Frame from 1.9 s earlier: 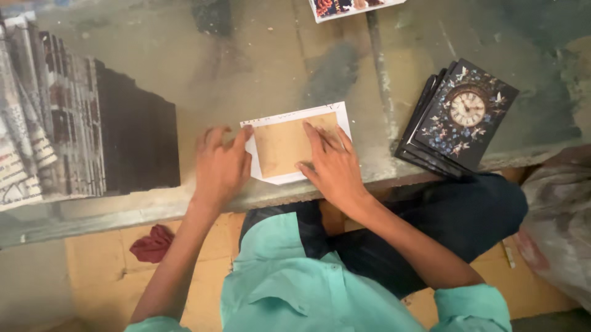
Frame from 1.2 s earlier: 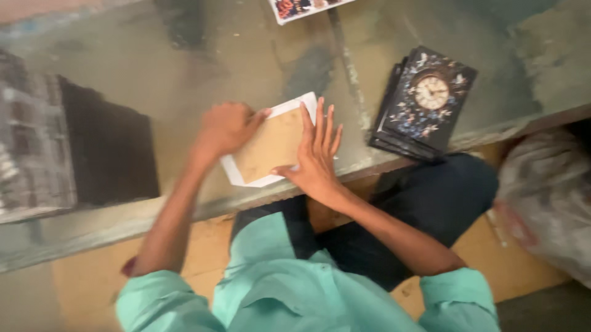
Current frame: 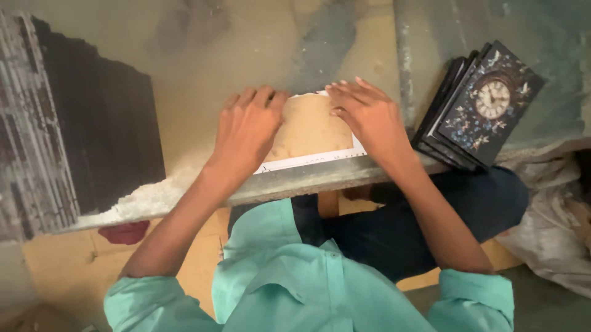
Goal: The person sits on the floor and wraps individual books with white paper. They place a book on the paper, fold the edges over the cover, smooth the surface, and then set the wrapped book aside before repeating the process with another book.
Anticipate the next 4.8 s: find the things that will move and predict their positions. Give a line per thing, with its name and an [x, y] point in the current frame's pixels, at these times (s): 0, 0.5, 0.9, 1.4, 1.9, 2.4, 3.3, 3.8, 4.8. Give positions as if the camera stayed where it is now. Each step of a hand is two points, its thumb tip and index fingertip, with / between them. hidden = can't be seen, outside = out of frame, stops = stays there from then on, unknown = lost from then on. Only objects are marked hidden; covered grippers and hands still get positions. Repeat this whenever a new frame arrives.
cardboard cover board wrapped in white printed paper: [307, 129] [302, 132] [301, 124] [295, 132] [295, 128] [296, 129] [297, 118] [325, 145] [312, 154]
left hand: [276, 120]/[282, 97] [274, 135]/[283, 112] [271, 141]/[280, 115] [239, 121]/[246, 80] [236, 105]/[232, 101] [312, 137]/[298, 84] [263, 108]/[249, 124] [293, 138]/[301, 127] [292, 112]/[297, 112]
right hand: [331, 111]/[330, 88] [326, 123]/[323, 108] [301, 141]/[319, 85] [308, 141]/[348, 83] [309, 140]/[345, 81] [311, 140]/[347, 81] [295, 159]/[363, 91] [339, 125]/[345, 94] [338, 112]/[328, 105]

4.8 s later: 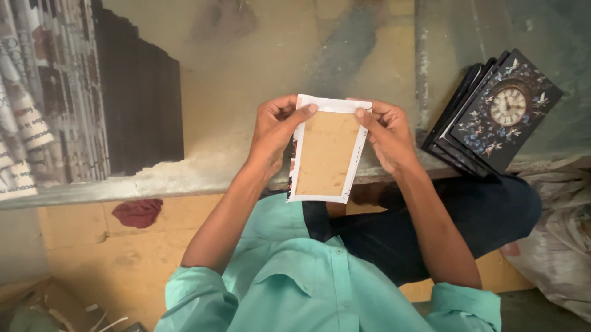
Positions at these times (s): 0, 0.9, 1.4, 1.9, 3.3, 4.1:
cardboard cover board wrapped in white printed paper: [328, 150] [328, 155] [330, 152] [325, 153] [320, 155] [314, 157]
left hand: [314, 106]/[318, 107] [317, 104]/[328, 99] [309, 108]/[315, 110] [300, 112]/[310, 105] [346, 93]/[374, 66] [364, 74]/[357, 69]
right hand: [357, 111]/[348, 104] [359, 109]/[346, 103] [361, 108]/[349, 101] [350, 120]/[344, 100] [326, 153]/[345, 108] [315, 188]/[348, 112]

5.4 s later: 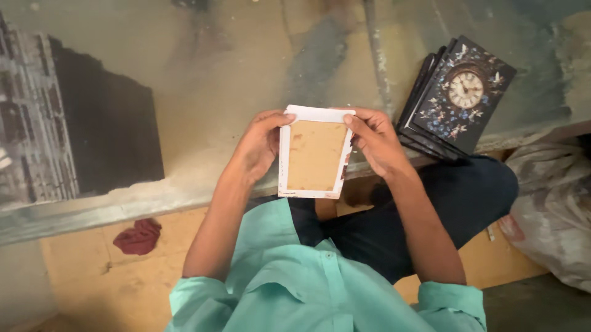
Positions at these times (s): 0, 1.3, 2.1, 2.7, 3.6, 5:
cardboard cover board wrapped in white printed paper: [315, 154] [291, 155] [295, 151] [286, 162] outside hidden
cardboard cover board wrapped in white printed paper: hidden hidden hidden hidden outside [295, 138]
left hand: [291, 114]/[298, 118] [289, 137]/[292, 122] [341, 64]/[358, 35] [321, 122]/[302, 119] outside [245, 109]/[252, 56]
right hand: [348, 117]/[332, 115] [301, 155]/[304, 113] [297, 150]/[374, 102] [291, 182]/[338, 114] [323, 135]/[380, 92] [339, 152]/[332, 137]

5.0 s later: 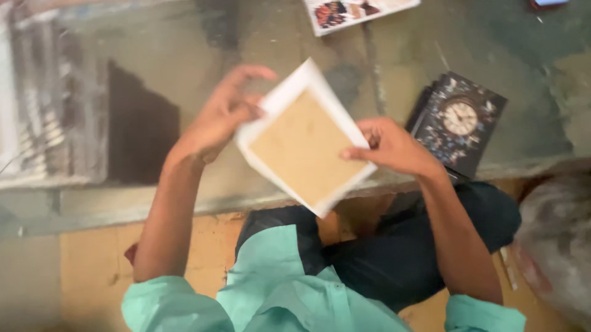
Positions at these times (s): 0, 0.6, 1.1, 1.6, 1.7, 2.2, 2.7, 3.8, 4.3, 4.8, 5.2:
cardboard cover board wrapped in white printed paper: [305, 143] [298, 162] [302, 148] [295, 141] [296, 137] [297, 149] [304, 145] [310, 165] [309, 159] [310, 156] [308, 161]
left hand: [265, 115]/[272, 75] [272, 143]/[287, 130] [281, 144]/[290, 125] [277, 140]/[289, 125] [277, 138]/[285, 126] [293, 161]/[266, 126] [250, 127]/[255, 116] [273, 134]/[272, 133] [262, 133]/[263, 125] [294, 160]/[298, 128] [311, 177]/[298, 134]
right hand: [343, 157]/[337, 147] [329, 138]/[323, 122] [336, 131]/[328, 118] [294, 151]/[287, 115] [296, 151]/[304, 115] [308, 157]/[340, 113] [308, 170]/[305, 133] [321, 144]/[325, 135] [320, 137]/[325, 124] [328, 147]/[322, 136] [312, 184]/[308, 150]

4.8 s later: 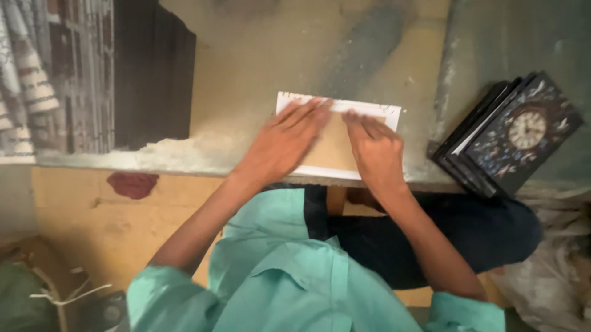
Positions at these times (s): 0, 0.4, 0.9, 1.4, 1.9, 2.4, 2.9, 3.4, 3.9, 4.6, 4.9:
cardboard cover board wrapped in white printed paper: [334, 138] [330, 144] [333, 138] [334, 125] [331, 169] [346, 128] [346, 123] [339, 120] [342, 131] [346, 133] [347, 146]
left hand: [314, 138]/[328, 103] [330, 162]/[328, 111] [319, 113]/[319, 94] [309, 145]/[311, 137] [312, 166]/[344, 140] [316, 120]/[347, 91] [314, 128]/[344, 103] [366, 143]/[363, 98] [323, 114]/[328, 77] [325, 99]/[335, 111] [320, 103]/[333, 114]
right hand: [355, 130]/[351, 114] [326, 164]/[330, 126] [319, 162]/[341, 110] [354, 164]/[352, 137] [366, 174]/[363, 154] [373, 119]/[374, 94] [348, 137]/[355, 96] [356, 141]/[388, 93] [323, 165]/[359, 108] [398, 113]/[384, 101] [397, 106]/[381, 109]

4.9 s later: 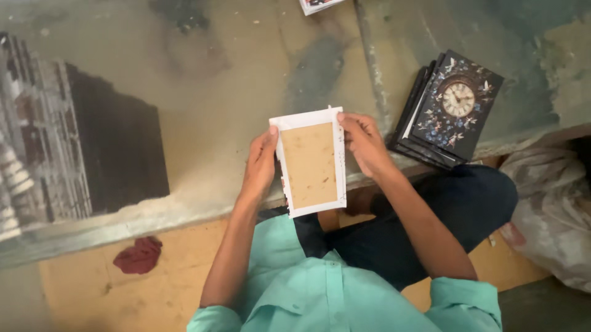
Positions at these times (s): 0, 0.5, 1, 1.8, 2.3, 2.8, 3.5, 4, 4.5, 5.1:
cardboard cover board wrapped in white printed paper: [309, 163] [311, 164] [306, 165] [302, 167] [301, 166] [303, 165] [298, 168] [300, 167] [303, 168] [301, 172]
left hand: [272, 132]/[289, 139] [272, 122]/[286, 136] [278, 126]/[285, 135] [274, 116]/[299, 121] [269, 108]/[300, 114] [269, 127]/[266, 117] [265, 122]/[276, 131] [257, 120]/[275, 128] [265, 127]/[272, 131] [270, 133]/[273, 132]
right hand: [342, 117]/[331, 122] [340, 110]/[333, 123] [331, 117]/[323, 124] [329, 121]/[321, 123] [333, 119]/[324, 121] [334, 122]/[326, 120] [327, 120]/[320, 121] [327, 120]/[320, 121] [327, 123]/[320, 125] [325, 124]/[317, 126]

